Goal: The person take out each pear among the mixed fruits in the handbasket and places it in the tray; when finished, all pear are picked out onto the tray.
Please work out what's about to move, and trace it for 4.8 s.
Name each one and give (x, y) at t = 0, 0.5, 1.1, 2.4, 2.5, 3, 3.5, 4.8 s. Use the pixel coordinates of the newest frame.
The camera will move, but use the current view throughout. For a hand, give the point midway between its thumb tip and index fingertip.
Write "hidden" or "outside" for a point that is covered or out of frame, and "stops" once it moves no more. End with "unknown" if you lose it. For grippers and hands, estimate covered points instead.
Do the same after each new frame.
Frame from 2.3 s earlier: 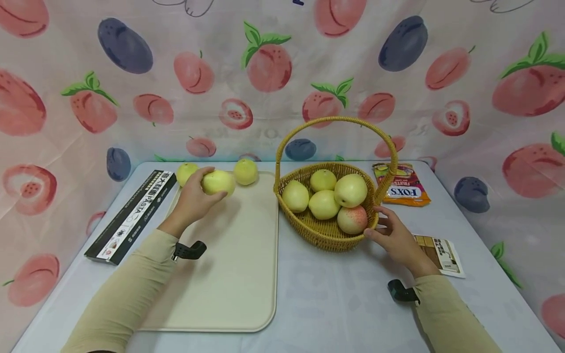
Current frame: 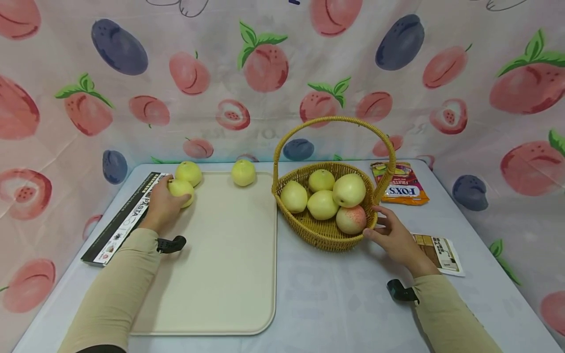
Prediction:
left hand: (183, 185) (184, 185) (184, 169) (277, 190) (280, 191) (292, 193) (308, 193) (338, 191)

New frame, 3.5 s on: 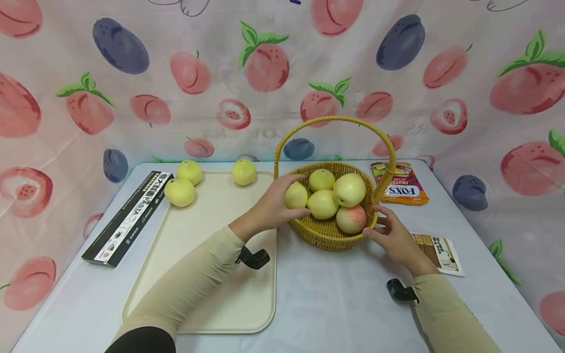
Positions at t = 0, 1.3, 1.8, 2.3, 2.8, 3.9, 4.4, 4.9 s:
pale yellow pear: (350, 190) (350, 190) (350, 190) (350, 190) (351, 190) (343, 188) (335, 186) (332, 193)
left hand: (308, 192) (338, 191) (343, 192) (350, 187) (353, 186) (344, 184) (338, 181) (337, 185)

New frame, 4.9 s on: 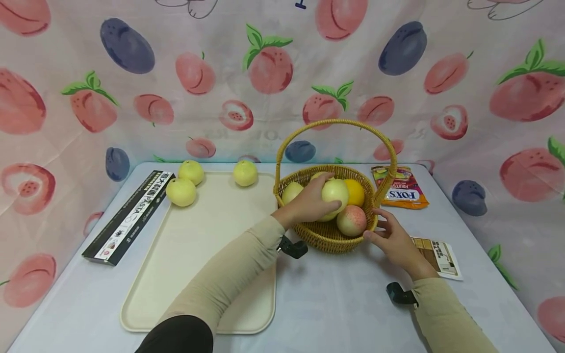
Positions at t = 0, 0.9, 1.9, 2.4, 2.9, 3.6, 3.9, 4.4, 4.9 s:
pale yellow pear: (334, 195) (328, 205) (304, 201) (283, 198) (263, 197) (245, 193) stops
left hand: (339, 187) (334, 197) (315, 195) (292, 191) (271, 190) (251, 186) stops

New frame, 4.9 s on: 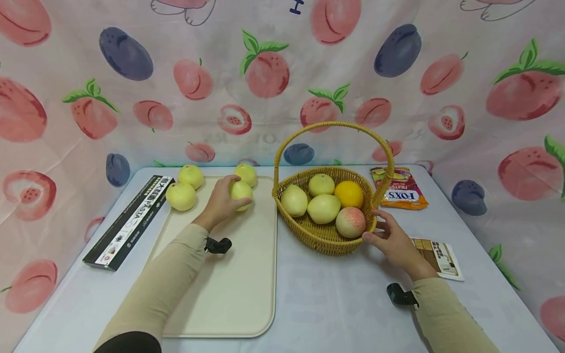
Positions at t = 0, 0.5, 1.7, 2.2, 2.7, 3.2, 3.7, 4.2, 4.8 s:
left hand: (247, 189) (250, 188) (247, 187) (247, 189) (245, 188) (244, 187) (245, 179) (259, 179) (286, 187)

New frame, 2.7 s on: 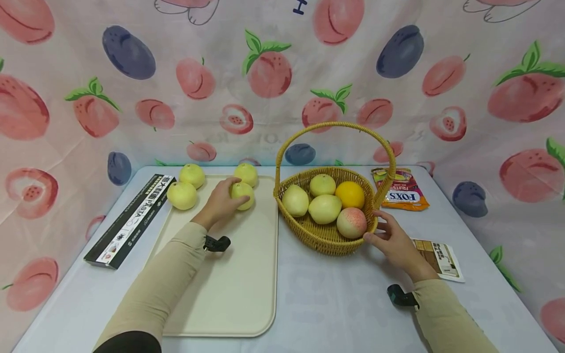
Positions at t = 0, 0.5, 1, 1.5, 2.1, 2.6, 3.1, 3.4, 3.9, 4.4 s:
left hand: (246, 188) (246, 186) (246, 179) (261, 179) (287, 187) (303, 196) (319, 200) (320, 198) (329, 200) (333, 195)

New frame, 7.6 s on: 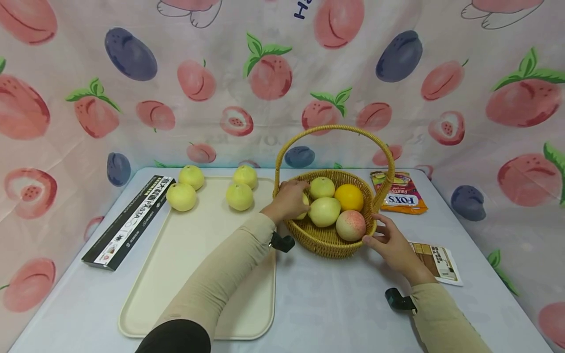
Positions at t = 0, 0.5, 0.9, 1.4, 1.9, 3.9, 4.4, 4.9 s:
pale yellow pear: (300, 203) (300, 203) (300, 201) (302, 199) (297, 200) (272, 206) (241, 208) (218, 210)
left hand: (313, 197) (312, 198) (312, 194) (313, 192) (306, 195) (279, 202) (246, 204) (223, 207)

